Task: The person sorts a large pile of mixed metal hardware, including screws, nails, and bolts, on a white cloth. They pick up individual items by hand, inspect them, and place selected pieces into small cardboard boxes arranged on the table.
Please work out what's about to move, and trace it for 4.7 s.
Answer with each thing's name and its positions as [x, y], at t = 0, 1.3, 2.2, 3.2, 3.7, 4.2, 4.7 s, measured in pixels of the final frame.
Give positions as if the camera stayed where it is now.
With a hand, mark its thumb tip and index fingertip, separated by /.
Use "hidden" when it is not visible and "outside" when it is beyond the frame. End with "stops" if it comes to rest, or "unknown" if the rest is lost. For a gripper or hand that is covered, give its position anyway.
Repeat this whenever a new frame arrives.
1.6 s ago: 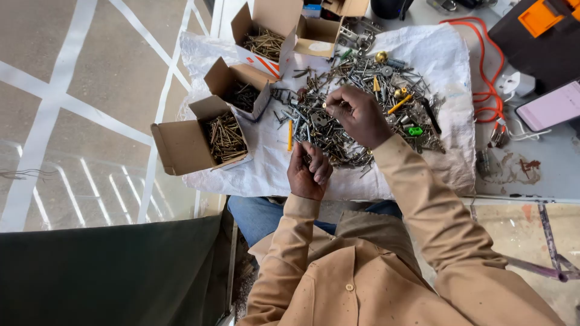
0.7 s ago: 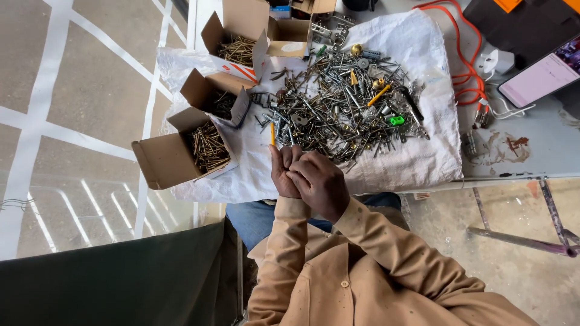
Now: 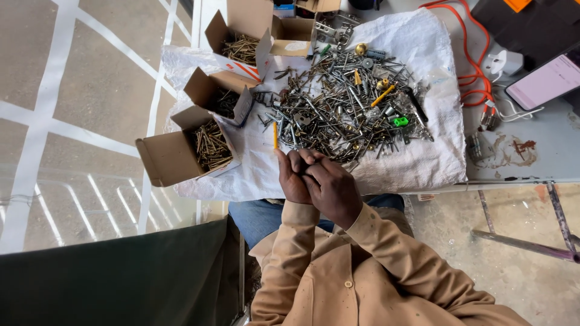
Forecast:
left hand: [275, 153]/[296, 170] [262, 165]/[278, 174] [263, 163]/[284, 175] [296, 155]/[296, 171] [298, 160]/[297, 176] [312, 162]/[308, 167] [347, 185]/[350, 182]
right hand: [303, 176]/[307, 172] [240, 48]/[247, 47] [348, 133]/[348, 137] [343, 143]/[345, 142] [361, 124]/[360, 124] [371, 169]/[371, 164] [349, 183]/[352, 179]

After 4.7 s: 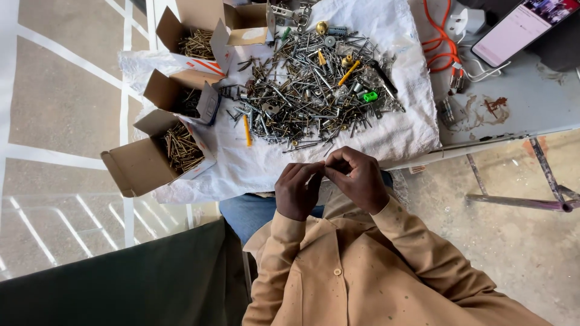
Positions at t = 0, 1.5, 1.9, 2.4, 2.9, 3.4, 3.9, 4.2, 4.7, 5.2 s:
bunch of brass screws: hidden [243, 152] [244, 148] [248, 149] [248, 149] [247, 146] [251, 147] [250, 148] [270, 147] [269, 142]
left hand: [323, 168]/[324, 164] [242, 148]/[240, 144] [243, 147]/[241, 144] [245, 147]/[243, 144] [245, 149]/[244, 144] [246, 146]/[243, 143] [249, 146]/[246, 142] [248, 148]/[245, 145] [275, 150]/[267, 145] [273, 146]/[268, 138]
right hand: [324, 166]/[327, 161] [326, 121]/[329, 121] [326, 149]/[326, 143] [330, 151]/[336, 151] [331, 144]/[331, 141] [329, 122]/[330, 118] [302, 122]/[303, 116] [306, 119]/[306, 115] [271, 149]/[277, 142] [270, 146]/[269, 139]

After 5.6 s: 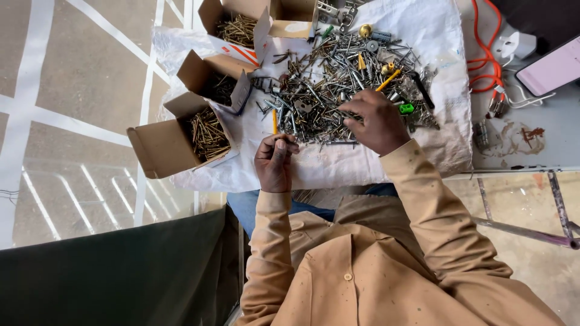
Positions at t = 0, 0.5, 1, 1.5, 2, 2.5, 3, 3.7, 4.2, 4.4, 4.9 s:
bunch of brass screws: [285, 141] [288, 142] [305, 138] [294, 145] [290, 143] [307, 142] [304, 137] [294, 140] [284, 140] [292, 140] [293, 139]
left hand: [282, 141]/[284, 136] [285, 142]/[286, 137] [306, 144]/[303, 138] [292, 145]/[288, 141] [289, 143]/[287, 140] [315, 144]/[310, 138] [309, 141]/[304, 135] [298, 140]/[293, 134] [284, 142]/[280, 135] [293, 143]/[287, 137] [297, 143]/[292, 140]
right hand: [347, 120]/[341, 108] [346, 120]/[346, 115] [307, 137]/[304, 134] [313, 112]/[316, 112] [316, 136]/[315, 130] [319, 139]/[314, 136] [309, 137]/[307, 125] [318, 122]/[313, 103] [313, 137]/[310, 134] [309, 128]/[308, 123] [298, 138]/[296, 133]

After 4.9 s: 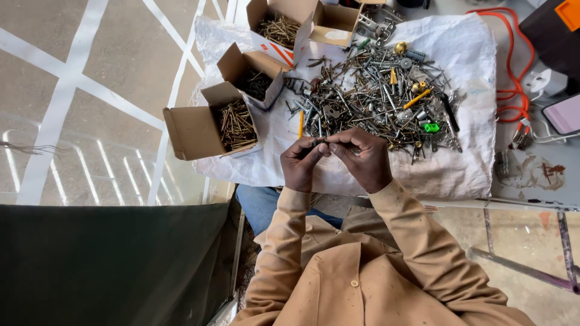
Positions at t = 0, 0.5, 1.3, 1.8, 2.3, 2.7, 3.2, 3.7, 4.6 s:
bunch of brass screws: [323, 140] [315, 140] [309, 142] [253, 50] hidden hidden hidden hidden hidden
left hand: [324, 146]/[320, 141] [318, 142]/[313, 137] [315, 143]/[311, 135] [278, 137]/[302, 134] [278, 137]/[302, 147] [284, 138]/[305, 151] [336, 147]/[331, 137] [346, 150]/[342, 145] [330, 150]/[327, 153]
right hand: [330, 140]/[329, 134] [318, 146]/[314, 141] [307, 143]/[312, 144] [254, 67]/[258, 61] [325, 99]/[329, 97] [337, 141]/[341, 136] [341, 142]/[341, 139] [345, 145]/[341, 145] [271, 80]/[274, 78]

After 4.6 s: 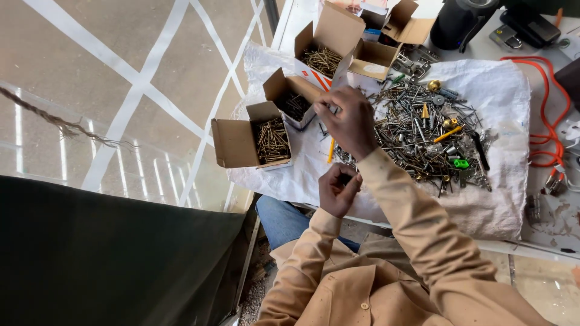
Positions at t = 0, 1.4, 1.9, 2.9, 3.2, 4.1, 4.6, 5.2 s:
left hand: [361, 174]/[357, 176] [361, 182]/[346, 196] [360, 181]/[348, 195] [373, 173]/[368, 170] [373, 171]/[368, 170] [366, 168]/[355, 173] [371, 169]/[362, 172] [369, 171]/[364, 168]
right hand: [314, 104]/[317, 102] [372, 157]/[377, 155] [359, 158]/[360, 150] [369, 176]/[369, 174] [400, 171]/[404, 165] [389, 140]/[388, 133] [394, 145]/[393, 137] [372, 168]/[374, 166]

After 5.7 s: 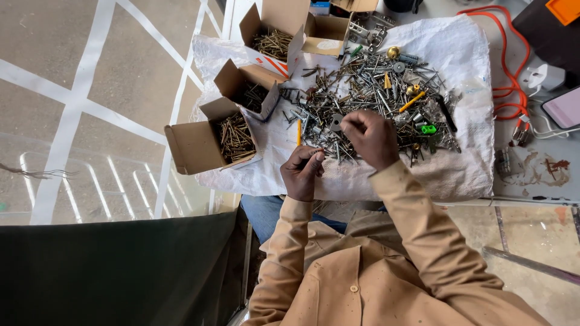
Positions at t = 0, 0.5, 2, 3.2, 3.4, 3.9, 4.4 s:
bunch of black screws: [319, 154] [321, 155] [254, 81] hidden hidden hidden hidden
left hand: [320, 154]/[319, 149] [323, 154]/[321, 152] [293, 151]/[307, 143] [320, 161]/[316, 163] [336, 152]/[330, 150] [333, 149]/[334, 144] [325, 150]/[326, 143]
right hand: [341, 122]/[344, 121] [330, 126]/[328, 122] [258, 86]/[263, 83] [371, 110]/[371, 104] [350, 141]/[349, 135] [379, 133]/[378, 127] [321, 119]/[318, 108]

